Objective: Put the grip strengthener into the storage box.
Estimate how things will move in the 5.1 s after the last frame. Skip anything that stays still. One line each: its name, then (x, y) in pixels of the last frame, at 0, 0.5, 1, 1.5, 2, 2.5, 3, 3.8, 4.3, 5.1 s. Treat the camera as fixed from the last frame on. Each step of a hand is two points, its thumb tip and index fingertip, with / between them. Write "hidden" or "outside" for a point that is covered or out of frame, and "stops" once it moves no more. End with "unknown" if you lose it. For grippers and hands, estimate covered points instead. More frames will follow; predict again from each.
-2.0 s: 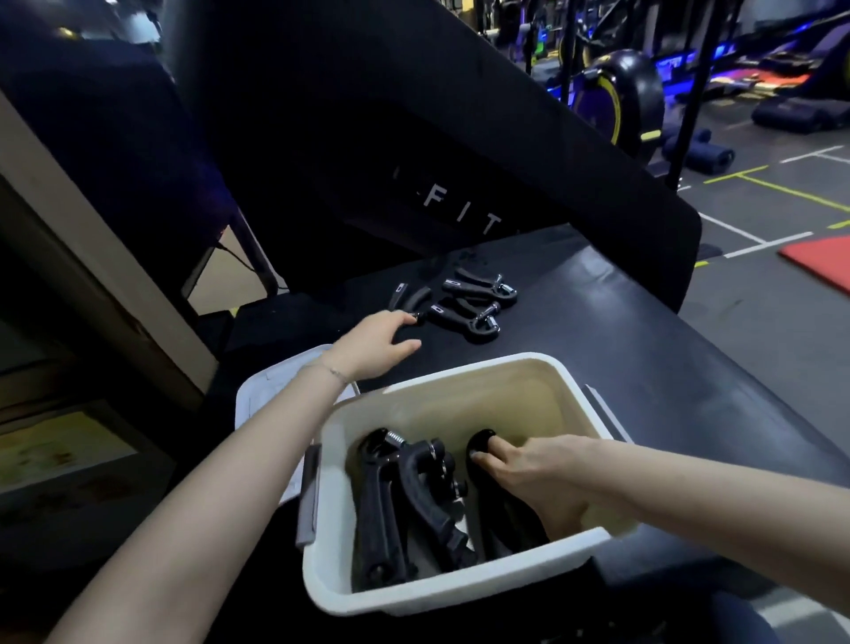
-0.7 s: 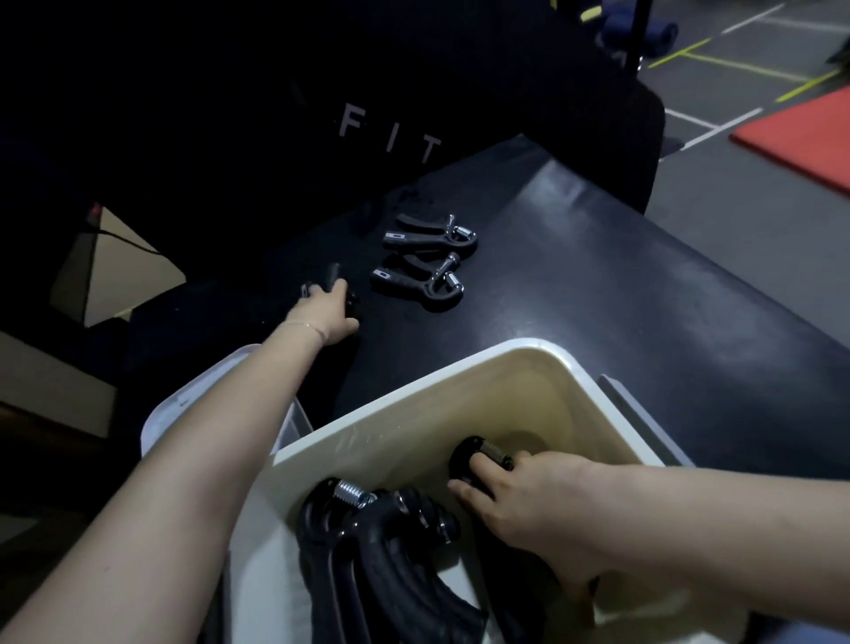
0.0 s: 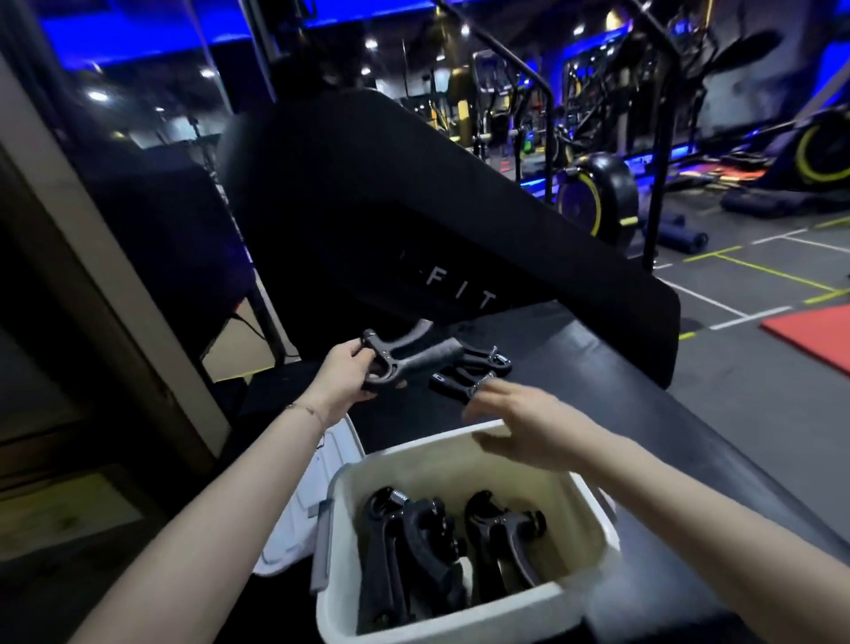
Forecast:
black grip strengthener: (402, 355) (454, 455) (484, 462) (510, 485) (519, 491) (521, 536) (508, 539) stops
black grip strengthener: (458, 384) (458, 384) (458, 384) (458, 384) (458, 384) (458, 384) (458, 384) (457, 386) (465, 365) (475, 375)
left hand: (374, 350)/(392, 350) (439, 401)/(442, 403) (502, 443)/(493, 385) (543, 538)/(533, 425) (552, 567)/(543, 451) (556, 596)/(539, 490) (522, 474)/(531, 436) (502, 468)/(518, 414) (500, 449)/(508, 394) (457, 374)/(447, 355)
right hand: (473, 434)/(462, 409) (479, 472)/(470, 433) (488, 467)/(490, 469) (504, 490)/(510, 495) (544, 391)/(534, 402) (532, 397)/(523, 402) (501, 395)/(501, 391) (463, 404)/(468, 383) (479, 384)/(476, 376) (497, 365)/(476, 373)

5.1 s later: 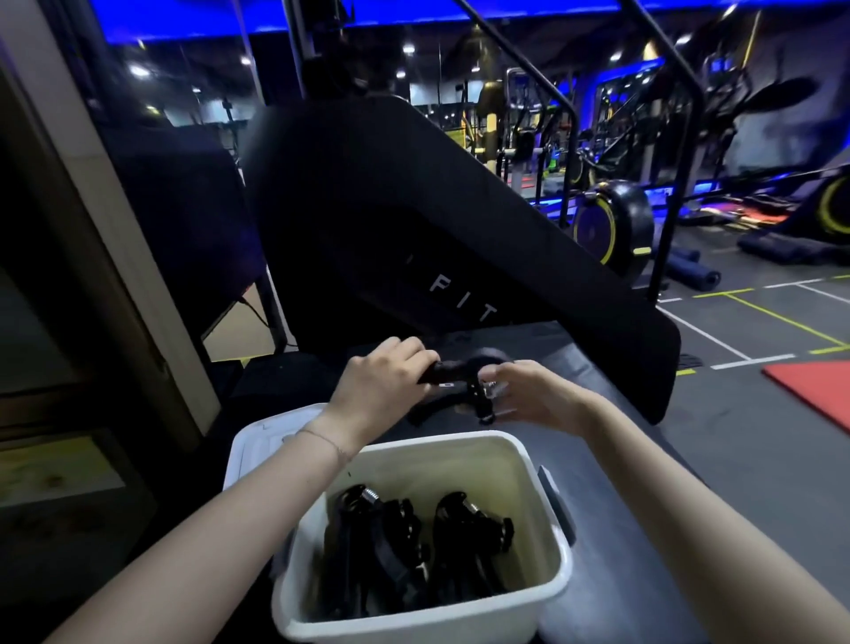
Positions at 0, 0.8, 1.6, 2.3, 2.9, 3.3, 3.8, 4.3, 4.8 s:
black grip strengthener: (458, 385) (451, 422) (446, 447) (459, 520) (467, 555) (473, 541) stops
black grip strengthener: (470, 371) (470, 371) (470, 371) (470, 371) (470, 371) (470, 371) (477, 378) (478, 346) (449, 344)
left hand: (439, 381)/(432, 362) (438, 400)/(439, 419) (448, 422)/(436, 372) (442, 432)/(438, 444) (437, 412)/(435, 412) (453, 401)/(453, 378) (466, 392)/(462, 364) (478, 351)/(479, 347) (435, 338)/(475, 348)
right hand: (477, 377)/(458, 383) (464, 443)/(472, 379) (467, 523)/(466, 396) (501, 573)/(461, 439) (504, 589)/(474, 495) (457, 471)/(450, 433) (462, 452)/(449, 411) (460, 419)/(480, 347) (442, 421)/(481, 309)

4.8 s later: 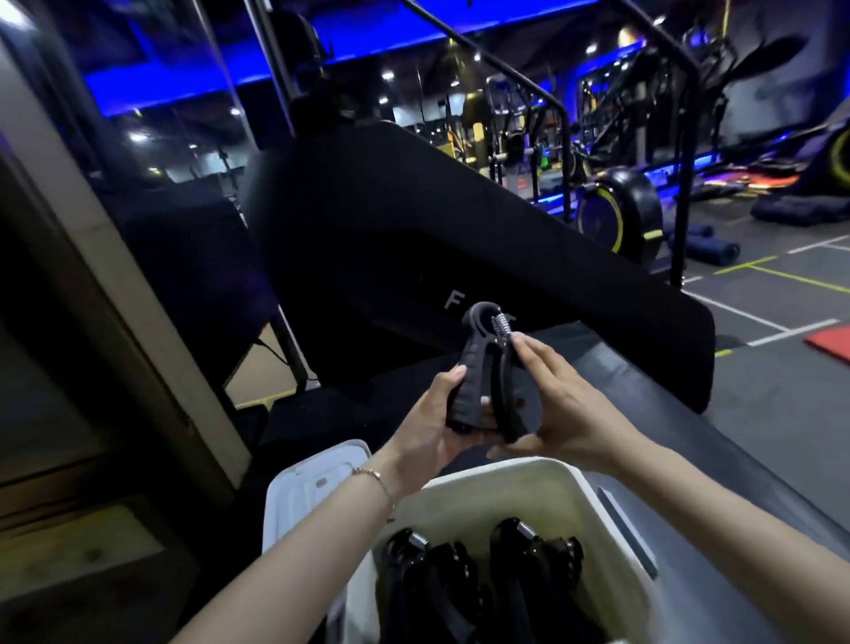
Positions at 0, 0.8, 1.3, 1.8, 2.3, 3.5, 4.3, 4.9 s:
black grip strengthener: (483, 372) (455, 477) (505, 573) (523, 588) (524, 595) (532, 577) (533, 592) (535, 590)
black grip strengthener: (428, 587) (428, 587) (428, 587) (438, 585) (437, 580) (429, 587) (431, 596) (430, 606)
left hand: (466, 366)/(512, 372) (454, 454)/(452, 447) (448, 578)/(461, 545) outside/(481, 619) outside/(457, 625) outside outside/(459, 625) outside/(477, 609)
right hand: (487, 456)/(509, 327) (517, 585)/(476, 433) (563, 638)/(499, 498) (575, 642)/(525, 534) (553, 573)/(489, 574) (531, 613)/(511, 634) (549, 579)/(486, 595) (519, 536)/(486, 538)

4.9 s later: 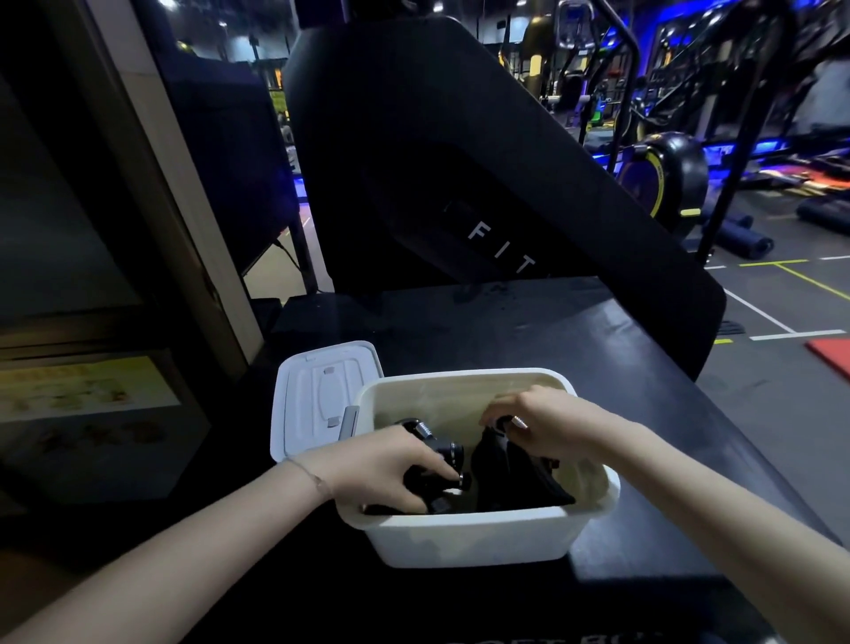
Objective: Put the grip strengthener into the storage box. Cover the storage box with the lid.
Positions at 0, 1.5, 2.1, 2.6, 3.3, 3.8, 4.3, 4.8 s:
white plastic box lid: (324, 397) (288, 373) (372, 260) (467, 292) (474, 419) (472, 432) stops
left hand: (429, 497)/(461, 470) (288, 403)/(297, 395) (314, 280)/(310, 298) (319, 267)/(355, 277) (354, 400)/(365, 393) (359, 417)/(365, 406) (363, 418)/(358, 389) (365, 414)/(361, 401)
right hand: (508, 423)/(478, 422) (436, 409)/(425, 368) (454, 315)/(490, 259) (584, 296)/(591, 250) (590, 402)/(601, 361) (583, 414)/(589, 376) (578, 418)/(571, 433) (580, 399)/(586, 424)

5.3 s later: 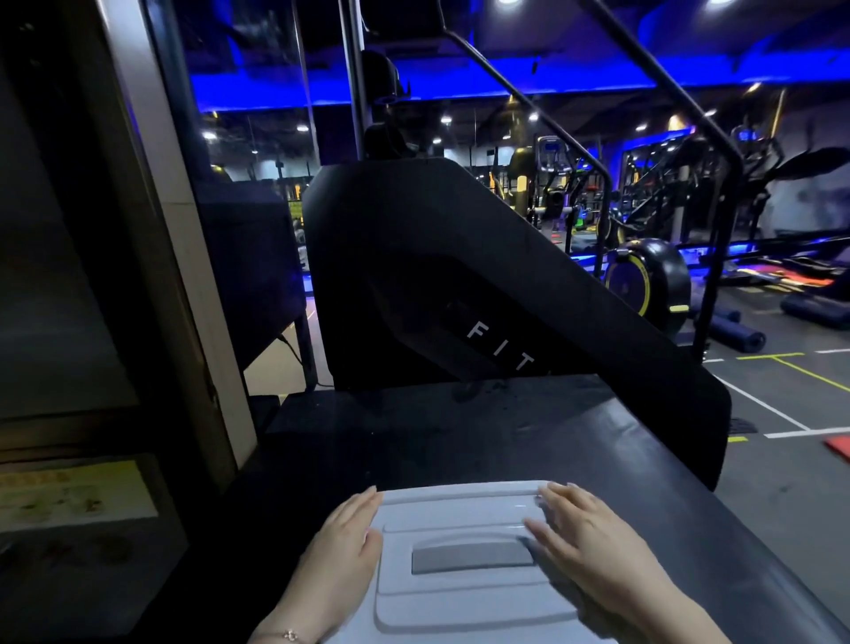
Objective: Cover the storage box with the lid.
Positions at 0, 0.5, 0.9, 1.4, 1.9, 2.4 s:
left hand: (372, 515)/(381, 476) (373, 536)/(375, 550) (358, 529)/(343, 511) (359, 533)/(356, 507) (372, 527)/(356, 487) (416, 546)/(415, 502)
right hand: (521, 511)/(529, 473) (502, 553)/(519, 481) (507, 536)/(539, 483) (563, 531)/(575, 563) (551, 523)/(564, 489) (507, 563)/(502, 511)

